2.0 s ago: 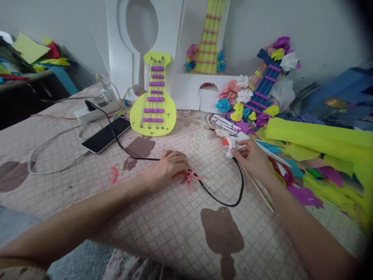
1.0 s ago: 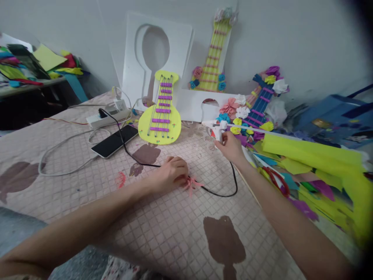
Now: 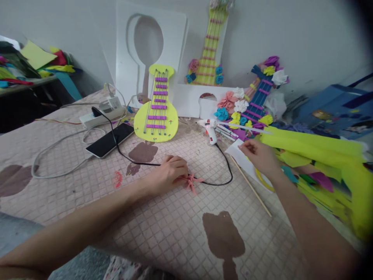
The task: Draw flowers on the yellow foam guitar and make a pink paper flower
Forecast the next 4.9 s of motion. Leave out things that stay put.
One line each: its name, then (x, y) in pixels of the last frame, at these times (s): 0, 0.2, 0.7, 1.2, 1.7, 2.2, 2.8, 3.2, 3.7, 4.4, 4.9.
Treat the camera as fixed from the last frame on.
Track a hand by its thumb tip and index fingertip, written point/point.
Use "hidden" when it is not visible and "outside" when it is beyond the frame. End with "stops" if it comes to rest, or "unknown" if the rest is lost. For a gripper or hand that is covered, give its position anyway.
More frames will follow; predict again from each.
wooden skewer: (251, 186) (251, 186) (249, 172) (225, 182) (222, 165) (222, 161) (231, 162) (232, 160) (230, 161) (224, 170) (209, 193)
pink paper flower: (192, 181) (192, 182) (191, 181) (192, 183) (192, 183) (192, 183) (193, 184) (190, 198) (186, 203) (197, 184) (198, 184)
black power cord: (202, 183) (202, 183) (202, 183) (184, 173) (185, 158) (190, 150) (177, 153) stops
left hand: (188, 181)/(187, 180) (190, 183)/(189, 180) (188, 182)/(188, 181) (176, 170)/(181, 171) (177, 157)/(180, 158) (186, 155)/(187, 156) (190, 184)/(190, 181) (185, 191)/(184, 193) (183, 194)/(182, 197) (194, 176)/(197, 178) (188, 186)/(188, 187)
right hand: (240, 147)/(241, 150) (241, 164)/(249, 170) (245, 176)/(247, 177) (220, 185)/(220, 187) (219, 165)/(220, 166) (219, 162)/(219, 163) (224, 160)/(224, 159) (225, 159)/(226, 160) (225, 162)/(224, 162) (226, 176)/(222, 173) (208, 196)/(204, 193)

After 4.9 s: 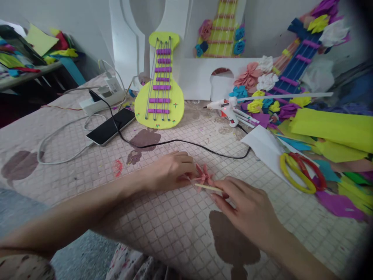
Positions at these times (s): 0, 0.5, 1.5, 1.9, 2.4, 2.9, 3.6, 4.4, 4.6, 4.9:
wooden skewer: (218, 190) (202, 193) (222, 188) (231, 186) (252, 166) (247, 169) (225, 174) (216, 189) stops
left hand: (193, 180)/(192, 181) (200, 185)/(198, 182) (201, 181)/(201, 181) (208, 179)/(212, 182) (210, 176)/(217, 169) (227, 180)/(219, 178) (196, 159)/(190, 164) (204, 181)/(200, 184) (202, 180)/(201, 183) (185, 158)/(182, 161)
right hand: (216, 193)/(212, 188) (207, 192)/(202, 192) (220, 188)/(221, 193) (214, 187)/(213, 183) (238, 168)/(239, 187) (236, 169)/(229, 180) (232, 179)/(229, 182) (214, 193)/(216, 193) stops

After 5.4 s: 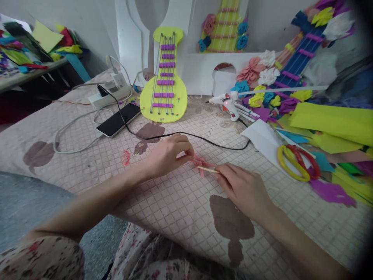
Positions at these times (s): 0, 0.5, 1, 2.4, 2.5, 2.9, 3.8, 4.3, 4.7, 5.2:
wooden skewer: (214, 171) (209, 174) stops
pink paper flower: (199, 163) (200, 165) (200, 161) (206, 166) (205, 166) (205, 165) (202, 162) stops
left hand: (192, 156)/(191, 158) (195, 160)/(194, 160) (195, 155)/(200, 156) (204, 172)/(202, 171) (203, 172)/(202, 171) (202, 171)/(202, 171) (203, 178)/(205, 175) (201, 175)/(203, 175) (201, 174)/(201, 175) (202, 174)/(200, 175)
right hand: (216, 174)/(215, 174) (208, 178)/(207, 173) (212, 177)/(205, 174) (208, 178)/(208, 176) (208, 177)/(209, 176) (210, 175)/(208, 177) (210, 178)/(208, 176) stops

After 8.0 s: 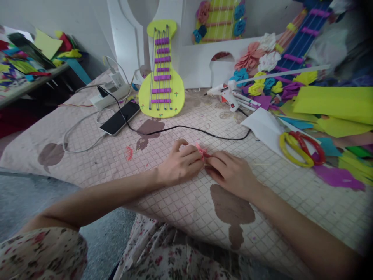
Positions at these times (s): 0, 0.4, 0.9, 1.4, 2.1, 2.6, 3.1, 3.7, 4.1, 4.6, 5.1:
wooden skewer: (209, 165) (208, 165) (207, 165) (207, 166) (248, 168) (251, 166) (249, 158) (249, 161) stops
pink paper flower: (202, 152) (202, 152) (201, 152) (201, 153) (198, 156) (200, 157) (199, 156) (199, 158) (200, 158) (201, 161) (202, 162)

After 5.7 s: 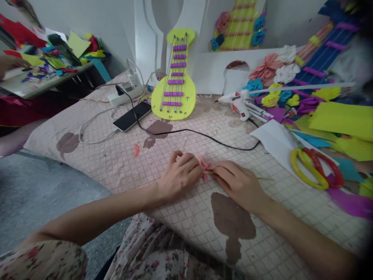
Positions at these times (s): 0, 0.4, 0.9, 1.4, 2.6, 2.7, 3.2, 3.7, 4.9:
white hot glue gun: (238, 102) (238, 102) (238, 102) (238, 102) (341, 89) (306, 96) (253, 167) (250, 170) (248, 172)
wooden skewer: (258, 179) (219, 175) (261, 169) (280, 183) stops
left hand: (202, 173)/(200, 172) (204, 174)/(202, 173) (202, 172)/(202, 173) (200, 167)/(198, 169) (198, 166)/(198, 169) (197, 166)/(197, 169) (197, 169)/(197, 170) stops
right hand: (215, 176)/(211, 172) (223, 179)/(218, 176) (261, 176)/(259, 172) (248, 120)/(251, 112) (338, 86)/(307, 99) (287, 121)/(290, 140) (246, 178)/(246, 176) (246, 181)/(243, 179) (245, 182)/(244, 180)

